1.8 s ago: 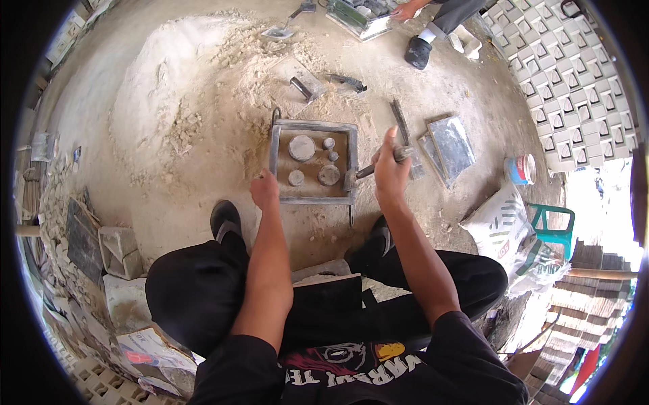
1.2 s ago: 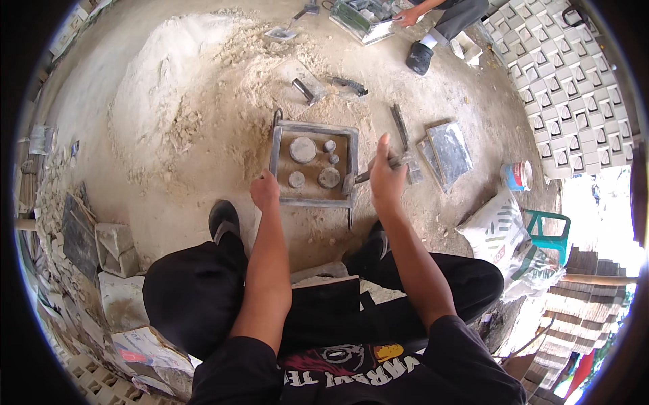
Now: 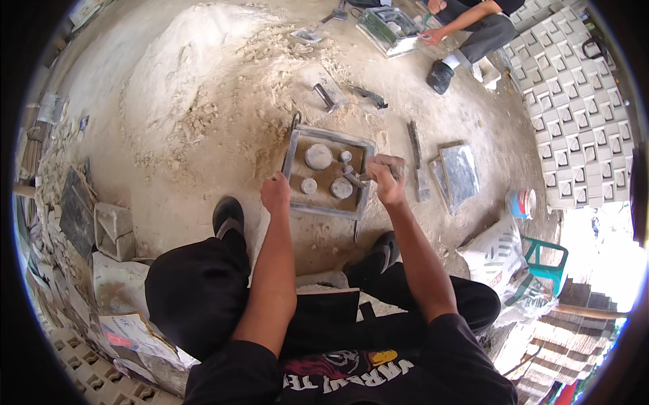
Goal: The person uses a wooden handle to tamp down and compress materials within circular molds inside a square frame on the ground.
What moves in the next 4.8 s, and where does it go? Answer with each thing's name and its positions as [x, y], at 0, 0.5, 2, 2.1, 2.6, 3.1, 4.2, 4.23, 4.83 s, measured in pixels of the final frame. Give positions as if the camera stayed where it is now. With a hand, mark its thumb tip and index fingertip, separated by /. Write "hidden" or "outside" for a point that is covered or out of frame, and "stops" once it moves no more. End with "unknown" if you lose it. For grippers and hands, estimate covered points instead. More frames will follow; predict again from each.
wooden-handled tamping hammer: [366, 176] [354, 161] [350, 168] [350, 160] [356, 172] [348, 171] [352, 137] [353, 138] [350, 129]
right hand: [370, 168]/[376, 179] [358, 141]/[359, 157] [365, 131]/[359, 157] [371, 128]/[361, 154] [377, 146]/[364, 167] [372, 141]/[359, 163] [362, 104]/[362, 125] [363, 102]/[364, 124] [340, 119]/[348, 130]

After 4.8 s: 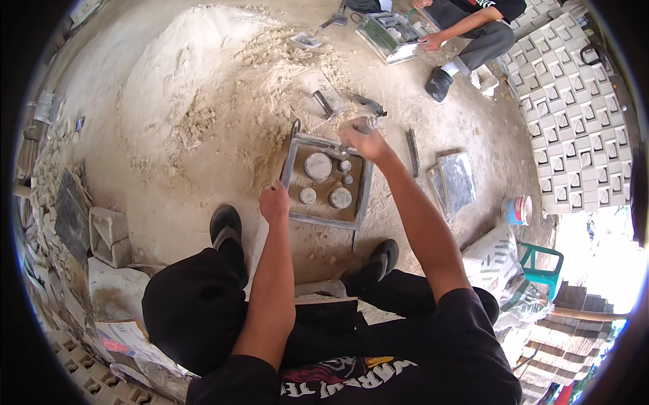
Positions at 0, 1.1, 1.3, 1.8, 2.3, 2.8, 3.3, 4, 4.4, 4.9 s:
wooden-handled tamping hammer: [351, 140] [364, 142] [366, 143] [346, 141] [353, 160] [358, 178] [344, 180] [341, 189] [349, 184] [341, 185]
right hand: [341, 129]/[348, 140] [371, 118]/[384, 136] [376, 118]/[383, 139] [349, 99]/[352, 124] [356, 127]/[358, 153] [357, 167]/[366, 181] [346, 175]/[360, 180] [343, 179]/[359, 194] [362, 164]/[364, 185] [348, 159]/[352, 181]

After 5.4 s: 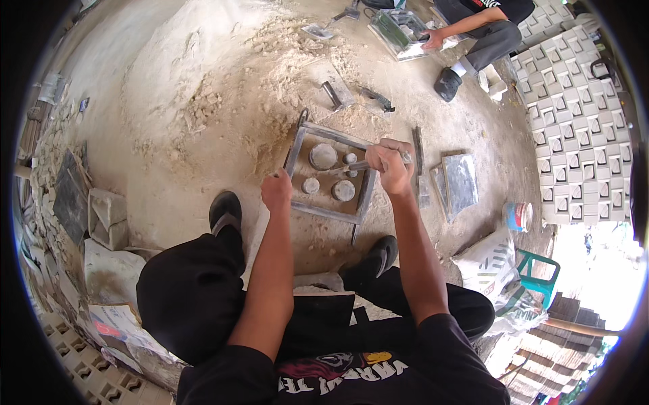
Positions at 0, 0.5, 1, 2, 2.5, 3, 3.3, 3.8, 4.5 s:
wooden-handled tamping hammer: [364, 164] [373, 160] [377, 156] [380, 184] [383, 186] [388, 150] [366, 157] [372, 160] [362, 158]
left hand: [280, 171]/[280, 181] [282, 169]/[280, 179] [279, 168]/[278, 178] [287, 163]/[279, 170] [288, 167]/[279, 168] [290, 167]/[280, 166] [290, 168]/[280, 169] [292, 167]/[282, 171] [293, 166]/[284, 176]
right hand: [377, 147]/[380, 164] [386, 141]/[394, 159] [398, 126]/[390, 151] [400, 145]/[390, 167] [408, 159]/[393, 176] [421, 117]/[403, 140] [391, 116]/[377, 139] [382, 127]/[378, 157] [354, 142]/[354, 142]

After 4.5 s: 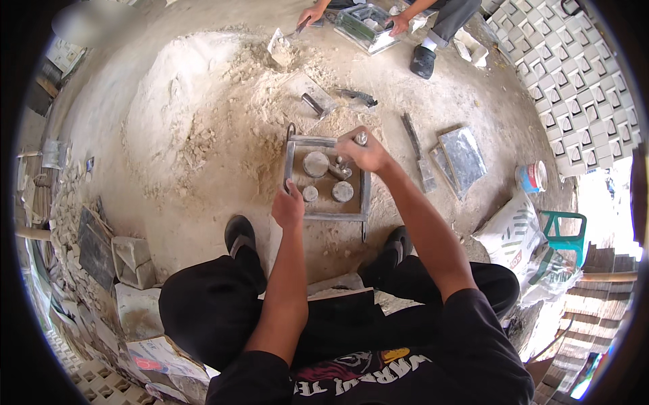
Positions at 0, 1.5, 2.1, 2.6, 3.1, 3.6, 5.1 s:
wooden-handled tamping hammer: [347, 159] [379, 160] [368, 136] [350, 130] [367, 141] [383, 148] [348, 168]
right hand: [335, 146]/[337, 145] [395, 130]/[397, 149] [382, 97]/[388, 122] [348, 93]/[363, 116] [385, 103]/[381, 129] [423, 116]/[406, 137] [356, 137]/[353, 162]

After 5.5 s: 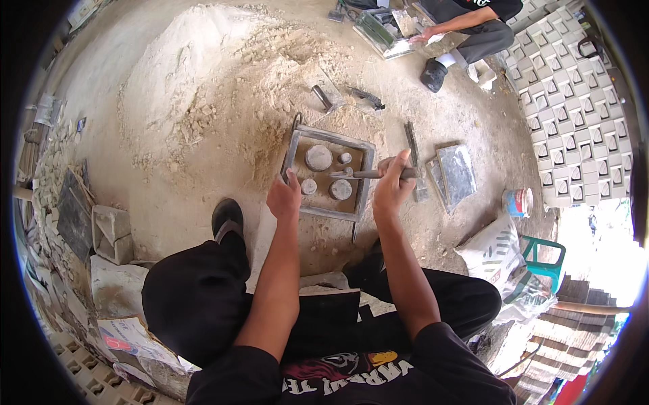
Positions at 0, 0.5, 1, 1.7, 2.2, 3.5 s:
wooden-handled tamping hammer: [372, 174] [380, 173] [382, 160] [380, 145] [365, 136] [397, 134]
right hand: [401, 152]/[386, 170] [410, 145]/[402, 165] [389, 139]/[395, 156] [389, 120]/[396, 137] [362, 112]/[366, 128] [420, 89]/[421, 113]

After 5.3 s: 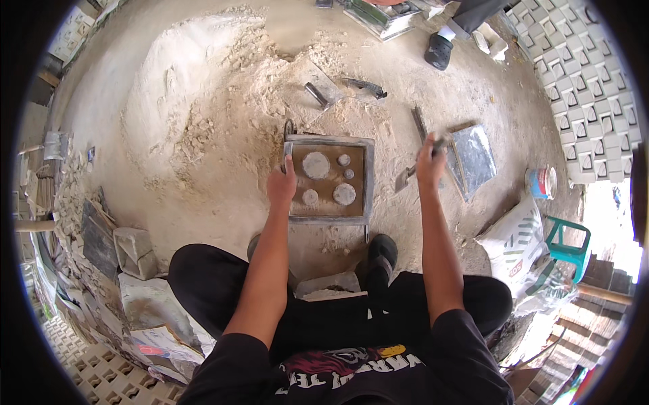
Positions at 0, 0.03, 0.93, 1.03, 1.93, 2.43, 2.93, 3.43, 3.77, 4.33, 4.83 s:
wooden-handled tamping hammer: [416, 167] [416, 166] [358, 163] [358, 168] [350, 176] [359, 184] [354, 210] [346, 205] stops
right hand: [431, 135]/[425, 151] [436, 134]/[426, 155] [371, 141]/[363, 163] [369, 149]/[362, 171] [365, 151]/[359, 177] [380, 161]/[367, 185] [358, 191]/[356, 215] [355, 185]/[351, 212] [361, 190]/[355, 216] [365, 184]/[361, 214] [347, 180]/[349, 204]

